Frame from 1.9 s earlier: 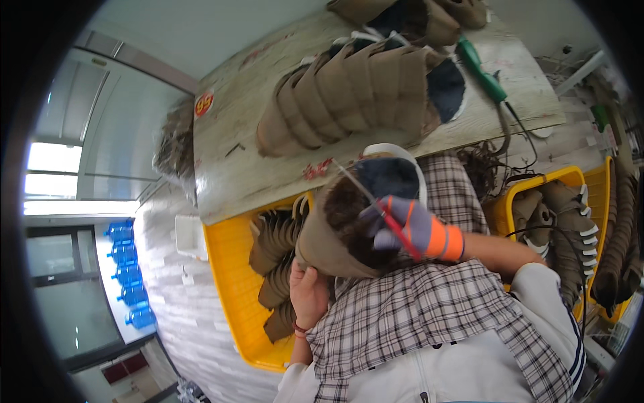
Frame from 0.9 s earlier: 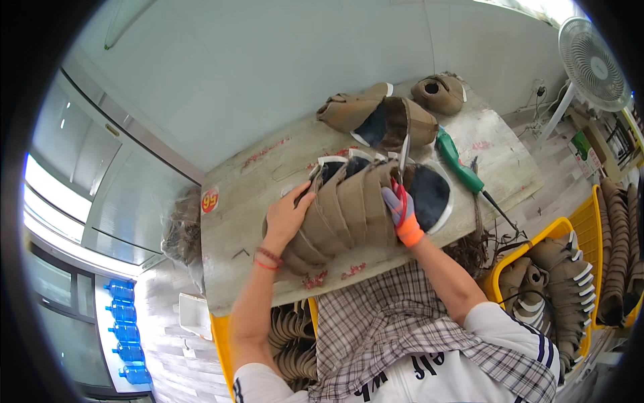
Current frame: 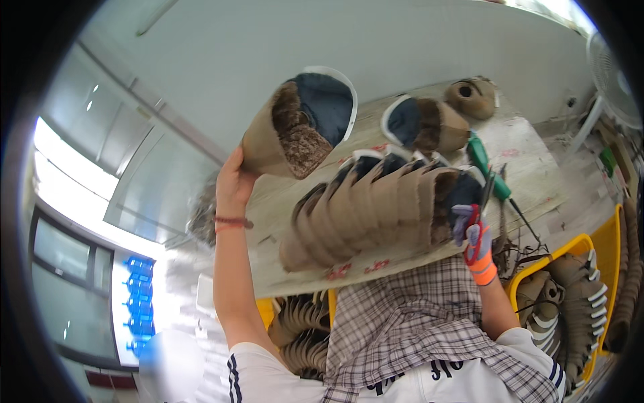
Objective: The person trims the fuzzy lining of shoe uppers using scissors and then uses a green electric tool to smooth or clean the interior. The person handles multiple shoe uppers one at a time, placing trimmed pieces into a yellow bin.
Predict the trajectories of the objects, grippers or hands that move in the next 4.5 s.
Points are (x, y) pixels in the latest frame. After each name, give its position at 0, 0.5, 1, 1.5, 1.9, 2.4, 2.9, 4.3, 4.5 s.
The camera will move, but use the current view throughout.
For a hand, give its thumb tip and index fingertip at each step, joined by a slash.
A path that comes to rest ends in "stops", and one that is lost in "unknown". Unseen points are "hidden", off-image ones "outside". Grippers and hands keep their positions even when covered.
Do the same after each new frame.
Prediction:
red-handled scissors: (480, 214) (382, 299) (369, 320) (367, 332) (364, 331) (360, 332) (373, 335) (358, 313) (353, 313)
brown fur-lined shoe upper: (299, 124) (330, 311) (352, 328) (354, 328) (354, 328) (355, 328) (356, 327) (350, 327) (350, 328)
left hand: (242, 150)/(253, 139) (281, 339)/(292, 329) (309, 350)/(315, 340) (311, 349)/(318, 341) (311, 348)/(318, 341) (310, 348)/(317, 338) (310, 348)/(316, 338) (302, 337)/(311, 333) (303, 337)/(311, 333)
right hand: (474, 227)/(458, 209) (399, 303)/(394, 291) (379, 323)/(377, 312) (379, 331)/(379, 321) (379, 329)/(376, 321) (374, 327)/(375, 323) (387, 339)/(385, 327) (370, 315)/(370, 305) (366, 316)/(365, 304)

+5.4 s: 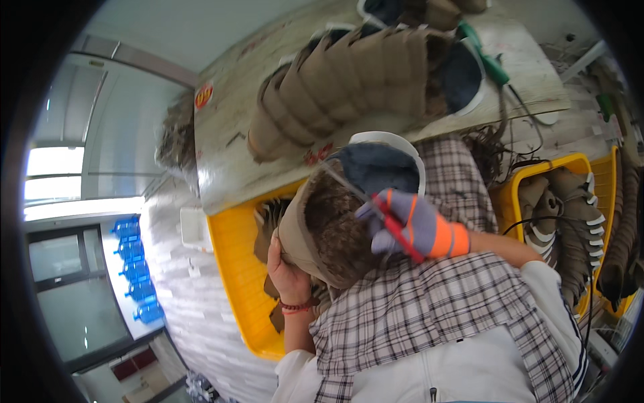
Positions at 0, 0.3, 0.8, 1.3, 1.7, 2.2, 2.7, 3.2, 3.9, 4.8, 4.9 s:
red-handled scissors: (376, 206) (476, 156) (422, 62) (459, 79) (489, 93) (525, 85) (371, 198) (357, 196) (355, 196) (375, 226) (375, 226)
brown fur-lined shoe upper: (347, 210) (439, 133) (434, 77) stops
brown fur-lined shoe upper: (411, 12) (411, 12) (411, 12) (411, 12) (416, 6) (331, 42) (348, 218) (345, 217) (346, 217) stops
long nested stack of brown shoe uppers: (352, 81) (352, 81) (345, 91) (354, 64) (310, 113) stops
left hand: (275, 238)/(287, 221) (362, 121)/(380, 109) (334, 57)/(327, 56) (347, 1)/(348, 7) (427, 10)/(412, 15) (286, 129)/(262, 110) (305, 253)/(305, 235) (307, 250)/(308, 230) (309, 250)/(311, 230) (315, 260)/(318, 242) (316, 260)/(318, 243)
right hand: (372, 232)/(370, 207) (434, 166)/(448, 128) (401, 85)/(400, 67) (447, 80)/(430, 69) (484, 91)/(467, 81) (513, 88)/(488, 57) (385, 200)/(380, 185) (371, 199)/(371, 181) (371, 196)/(369, 183) (391, 236)/(399, 213) (392, 236)/(400, 214)

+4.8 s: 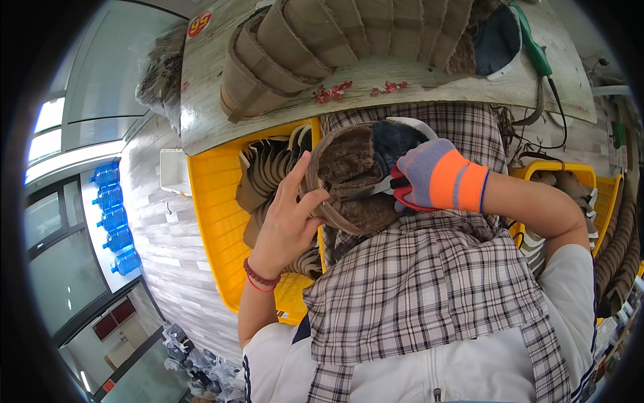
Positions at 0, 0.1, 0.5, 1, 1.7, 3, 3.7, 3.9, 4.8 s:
red-handled scissors: (388, 185) (388, 185) (389, 183) (376, 174) (376, 169) (428, 158) (492, 18) outside (477, 19)
brown fur-lined shoe upper: (364, 175) (364, 175) (364, 175) (365, 176) (367, 176) (481, 158) (506, 41) (474, 19) (482, 22)
long nested stack of brown shoe uppers: (357, 30) (357, 30) (357, 30) (357, 30) (357, 30) (357, 30) (389, 8) (369, 10) (367, 8)
right hand: (406, 200)/(418, 176) (407, 200)/(419, 177) (407, 196)/(415, 175) (393, 186)/(404, 167) (393, 174)/(398, 160) (429, 181)/(439, 166) (463, 21)/(459, 5) outside (467, 17)/(456, 15)

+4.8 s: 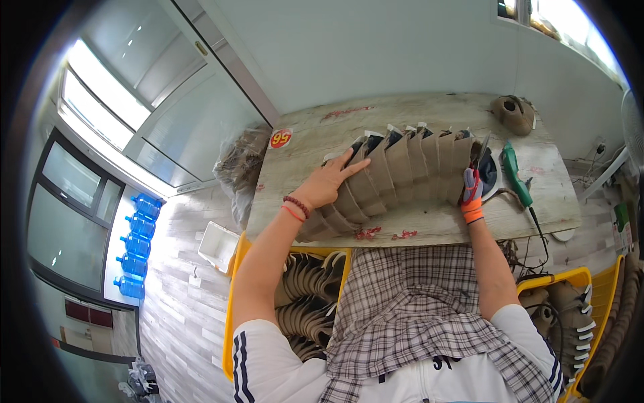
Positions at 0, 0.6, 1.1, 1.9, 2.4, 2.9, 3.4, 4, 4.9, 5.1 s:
red-handled scissors: (477, 169) (472, 167) (474, 164) (457, 117) (276, 284) (310, 267) (313, 269) (317, 268) (418, 190) (414, 192)
long nested stack of brown shoe uppers: (397, 171) (401, 168) (392, 170) (376, 164) (269, 302) (294, 284) (306, 272) (306, 270) hidden hidden
left hand: (337, 182)/(362, 160) (404, 159)/(397, 141) (311, 201)/(304, 193) (283, 197)/(294, 190) (197, 358)/(200, 343) (236, 305)/(242, 299) (255, 274)/(255, 272) (258, 272)/(245, 274) (378, 175)/(379, 165) (459, 211)/(465, 205)
right hand: (469, 170)/(463, 168) (459, 170)/(456, 174) (466, 162)/(463, 164) (450, 142)/(441, 135) (272, 306)/(267, 293) (303, 282)/(307, 274) (309, 276)/(316, 268) (314, 277)/(328, 269) (390, 191)/(394, 192) (450, 228)/(453, 223)

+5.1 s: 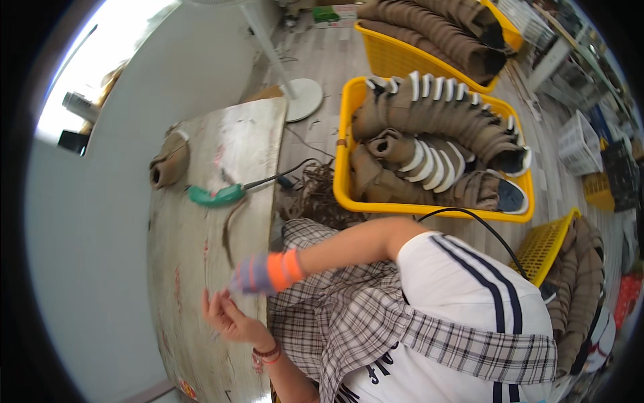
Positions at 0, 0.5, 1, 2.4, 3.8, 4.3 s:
red-handled scissors: (224, 301) (228, 317) stops
short nested bunch of brown shoe uppers: (477, 131) (490, 129) (482, 134) (494, 134) (410, 144) (159, 232)
left hand: (223, 301)/(218, 293) (323, 210)/(326, 204) (329, 221)/(334, 214) (323, 227)/(330, 218) (397, 223)/(387, 202) (235, 284)/(222, 281)
right hand: (251, 288)/(246, 284) (468, 128)/(465, 135) (472, 159)/(477, 169) (467, 124)/(473, 130) (405, 173)/(430, 167) (182, 273)/(191, 240)

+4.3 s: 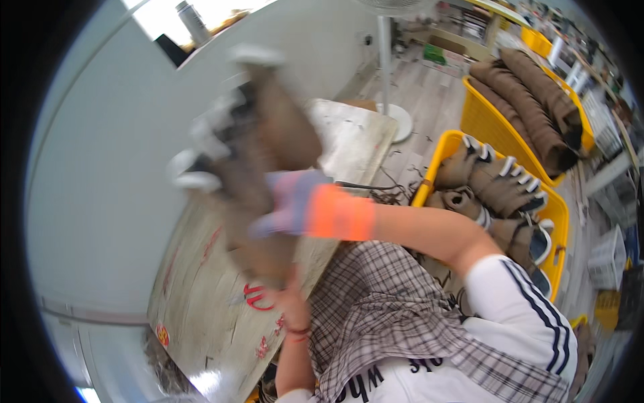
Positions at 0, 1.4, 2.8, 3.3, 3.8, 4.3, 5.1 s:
short nested bunch of brown shoe uppers: (254, 176) (182, 227) stops
short nested bunch of brown shoe uppers: (525, 240) (512, 239) (200, 199) (213, 202) (260, 187) (260, 187) (221, 207)
short nested bunch of brown shoe uppers: (498, 186) (498, 186) (503, 190) (496, 194) (504, 195) (398, 148) (298, 163)
left hand: (292, 269)/(278, 259) (273, 282)/(266, 272) (204, 235)/(201, 232) (224, 257)/(217, 253) (275, 197)/(277, 184) (240, 347)/(221, 333) (235, 240)/(219, 221)
right hand: (261, 232)/(283, 204) (508, 243)/(514, 241) (516, 202)/(514, 204) (496, 203)/(493, 198) (521, 215)/(519, 209) (448, 154)/(440, 146) (302, 142)/(285, 135)

